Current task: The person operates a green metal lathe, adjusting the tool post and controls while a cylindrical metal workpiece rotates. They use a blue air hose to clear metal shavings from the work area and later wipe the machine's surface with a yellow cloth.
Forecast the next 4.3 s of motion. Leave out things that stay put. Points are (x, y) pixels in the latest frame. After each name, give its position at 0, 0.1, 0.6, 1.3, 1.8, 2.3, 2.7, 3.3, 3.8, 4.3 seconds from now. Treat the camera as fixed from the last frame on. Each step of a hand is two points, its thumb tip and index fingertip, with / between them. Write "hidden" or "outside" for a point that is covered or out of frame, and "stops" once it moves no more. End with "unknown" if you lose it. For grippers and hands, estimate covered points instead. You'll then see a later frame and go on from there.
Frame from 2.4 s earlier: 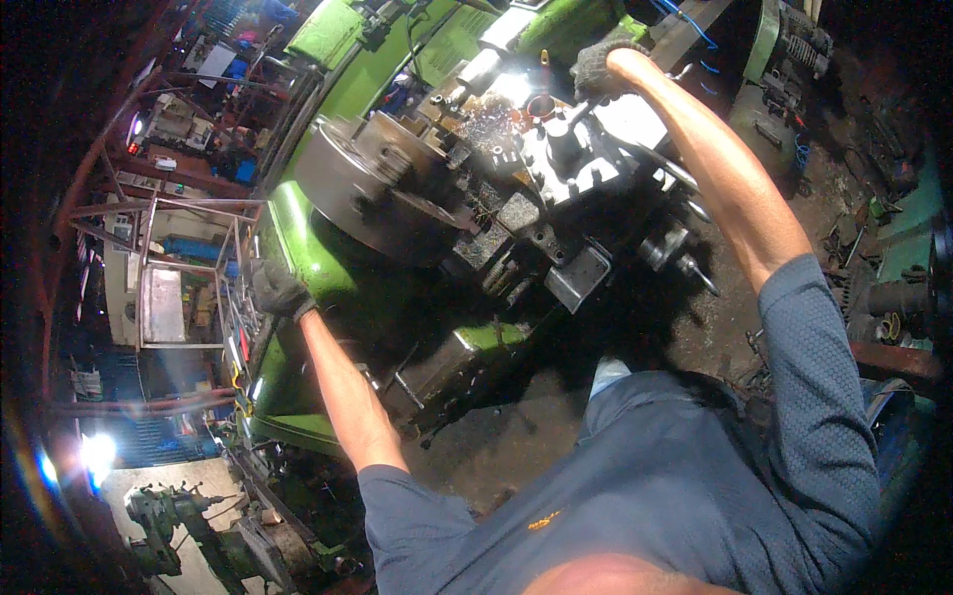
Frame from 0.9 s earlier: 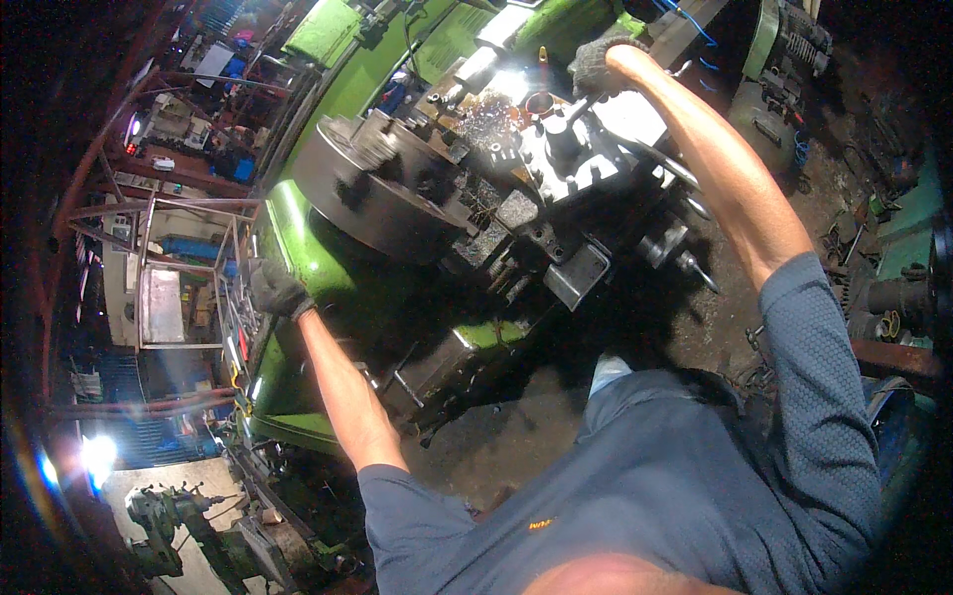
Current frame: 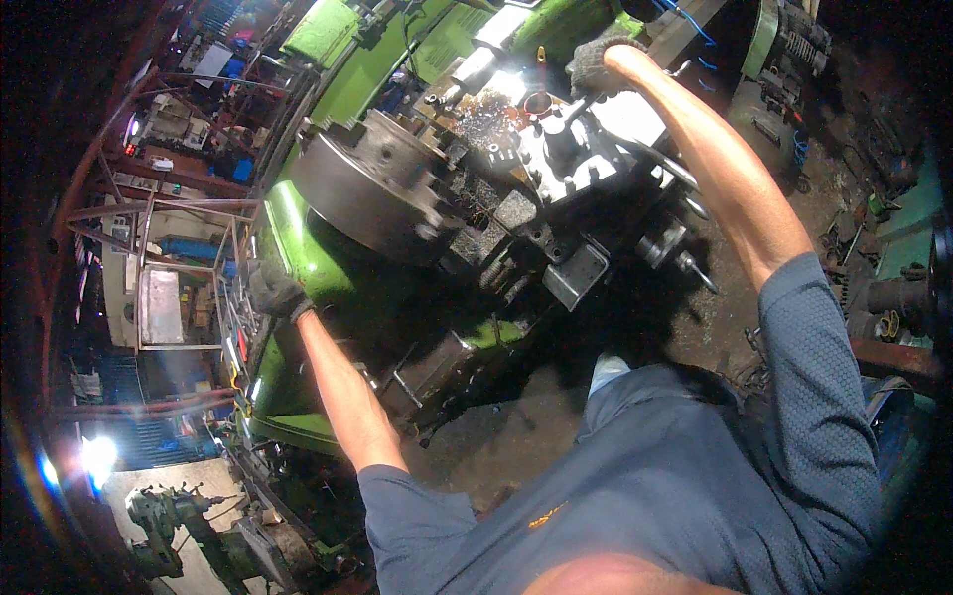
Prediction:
left hand: (261, 266)/(266, 265) (261, 269)/(265, 268) (260, 267)/(263, 268) (261, 269)/(269, 271) (259, 270)/(266, 270) (269, 267)/(258, 266) (481, 348)/(477, 352) (504, 343)/(503, 348) stops
right hand: (601, 94)/(592, 91) (597, 95)/(591, 93) (598, 97)/(590, 93) (597, 93)/(597, 93) (591, 96)/(593, 93) (578, 72)/(592, 66) (639, 65)/(638, 55) (638, 88)/(651, 86) stops

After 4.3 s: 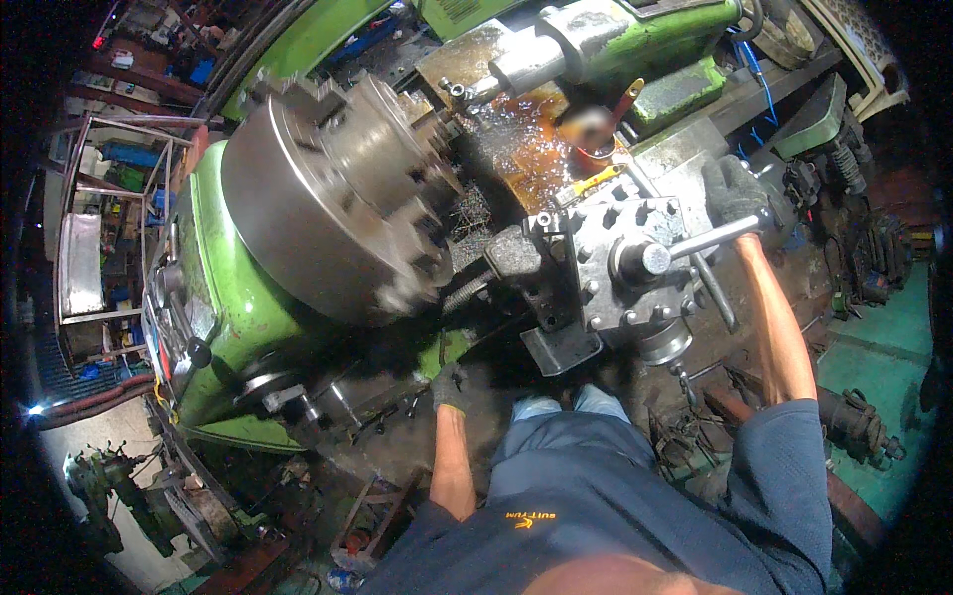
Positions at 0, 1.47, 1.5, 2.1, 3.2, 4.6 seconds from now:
bent metal control lever: (442, 351) (465, 366) (467, 365) (463, 356) hidden (511, 421)
left hand: (449, 362)/(451, 367) (487, 385)/(490, 388) (489, 383)/(493, 386) (489, 377)/(482, 384) (666, 198)/(640, 210) (669, 199)/(650, 218)

